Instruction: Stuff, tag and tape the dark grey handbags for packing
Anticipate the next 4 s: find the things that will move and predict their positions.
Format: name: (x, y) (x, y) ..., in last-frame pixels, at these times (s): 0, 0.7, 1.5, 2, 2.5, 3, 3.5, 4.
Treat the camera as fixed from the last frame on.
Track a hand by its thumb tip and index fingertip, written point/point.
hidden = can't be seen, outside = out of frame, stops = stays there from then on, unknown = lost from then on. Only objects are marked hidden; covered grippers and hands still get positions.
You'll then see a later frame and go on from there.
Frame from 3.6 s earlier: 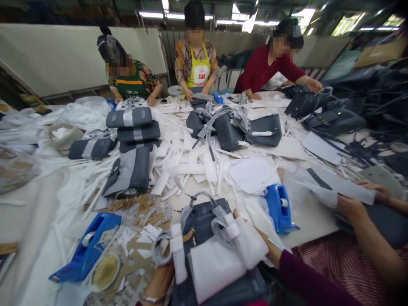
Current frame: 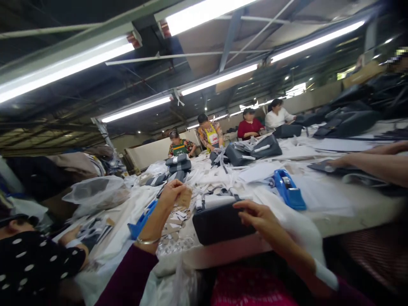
brown and white hang tag on a string: (184, 197) (241, 228) (229, 216) (226, 211) (226, 211) (220, 215) (227, 234) (237, 195)
left hand: (188, 187)/(183, 188) (232, 219)/(232, 214) (230, 197)/(229, 202) (228, 195)/(226, 198) (223, 196)/(222, 202) (209, 193)/(208, 200) (226, 200)/(228, 205) (215, 171)/(215, 170)
right hand: (239, 214)/(234, 206) (243, 202)/(239, 208) (234, 206)/(230, 197) (226, 205)/(224, 206) (225, 212)/(224, 211) (228, 216)/(223, 211) (235, 225)/(224, 215) (223, 180)/(223, 185)

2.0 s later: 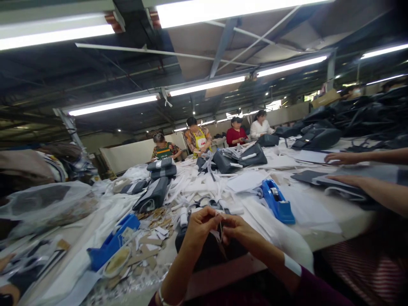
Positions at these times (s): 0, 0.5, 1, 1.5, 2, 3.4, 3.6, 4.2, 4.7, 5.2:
dark grey handbag with white-wrapped straps: (207, 238) (207, 238) (207, 238) (207, 238) (207, 238) (211, 216) (214, 214) (212, 221) stops
brown and white hang tag on a string: (220, 240) (220, 240) (212, 246) (223, 277) (231, 216) hidden hidden hidden (211, 184) (205, 191)
left hand: (223, 218)/(220, 222) (218, 221)/(216, 228) (201, 220)/(199, 228) (222, 228)/(224, 234) (206, 185)/(206, 183) (208, 202)/(210, 200) (209, 203)/(210, 201) (205, 197)/(205, 197) (204, 191)/(203, 191) (200, 190)/(199, 188)
right hand: (219, 230)/(216, 230) (219, 239)/(215, 235) (221, 243)/(214, 235) (231, 260)/(217, 245) (215, 196)/(214, 201) (212, 198)/(211, 198) (212, 198)/(211, 198) (212, 189)/(212, 189) (210, 189)/(211, 190) (209, 195)/(210, 194)

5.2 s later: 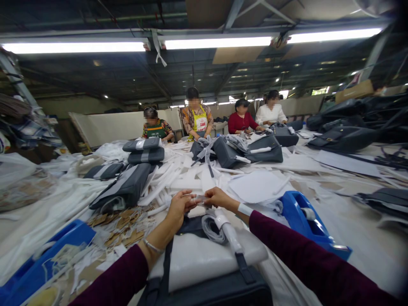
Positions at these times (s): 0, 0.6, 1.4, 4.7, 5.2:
dark grey handbag with white-wrapped straps: (207, 262) (207, 262) (207, 262) (202, 276) (202, 277)
brown and white hang tag on a string: (200, 199) (199, 198) (216, 187) hidden hidden
left hand: (192, 198)/(191, 193) (197, 200)/(198, 200) (208, 210)/(212, 210) unknown
right hand: (204, 203)/(207, 203) (205, 206)/(203, 200) (212, 193)/(211, 195) (231, 235)/(229, 232) (234, 240)/(229, 226)

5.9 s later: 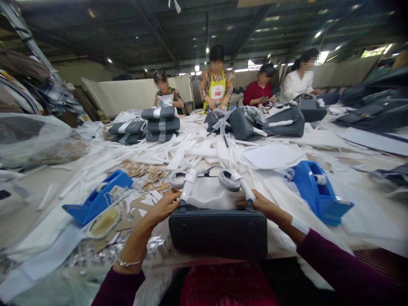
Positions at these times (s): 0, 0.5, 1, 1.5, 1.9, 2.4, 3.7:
dark grey handbag with white-wrapped straps: (217, 217) (219, 217) (218, 218) (216, 219) (217, 218) (219, 219) (226, 221)
left hand: (188, 200)/(191, 199) (187, 207)/(194, 190) (191, 203)/(192, 194) (185, 208)/(188, 201) (180, 208)/(179, 210) (183, 224)/(184, 215) (190, 228)/(190, 225)
right hand: (238, 205)/(248, 207) (236, 205)/(246, 206) (233, 205)/(239, 203) (244, 213)/(238, 213) (264, 211)/(245, 200) (258, 228)/(247, 203) (260, 215)/(256, 213)

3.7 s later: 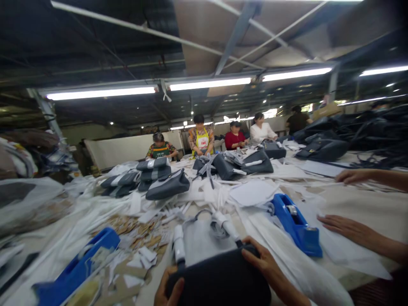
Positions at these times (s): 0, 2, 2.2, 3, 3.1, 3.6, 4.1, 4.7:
dark grey handbag with white-wrapped straps: (215, 266) (218, 277) (218, 275) (219, 275) (219, 274) (218, 276) (212, 273) (217, 267)
left hand: (182, 279)/(183, 280) (180, 235)/(182, 233) (181, 239)/(186, 233) (192, 235)/(191, 236) (191, 236)/(190, 237) (193, 233)/(191, 237) (206, 272)/(205, 250) (209, 287)/(214, 267)

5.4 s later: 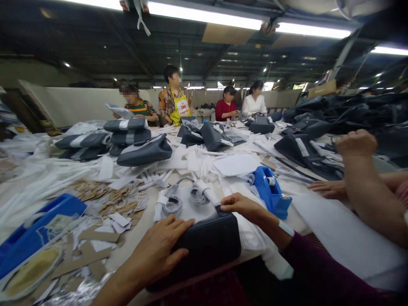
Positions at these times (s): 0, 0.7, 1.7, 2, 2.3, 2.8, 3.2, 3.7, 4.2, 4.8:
dark grey handbag with white-wrapped straps: (196, 235) (192, 234) (191, 236) (184, 232) (183, 229) (184, 228) (186, 227) (191, 227) (188, 221) (187, 214)
left hand: (185, 251)/(196, 222) (184, 257)/(195, 226) (161, 259)/(153, 238) (159, 247)/(152, 236) (156, 238)/(154, 231) (159, 231)/(152, 224) (163, 225)/(157, 227) (165, 223)/(169, 214) (197, 219)/(193, 217) (193, 223)/(194, 219)
right hand: (223, 211)/(220, 214) (220, 206)/(226, 216) (221, 222)/(221, 214) (214, 219)/(215, 211) (212, 217)/(219, 199) (211, 214)/(216, 200) (209, 210)/(212, 200) (208, 210)/(214, 202) (209, 209)/(213, 201) (211, 190)/(212, 192)

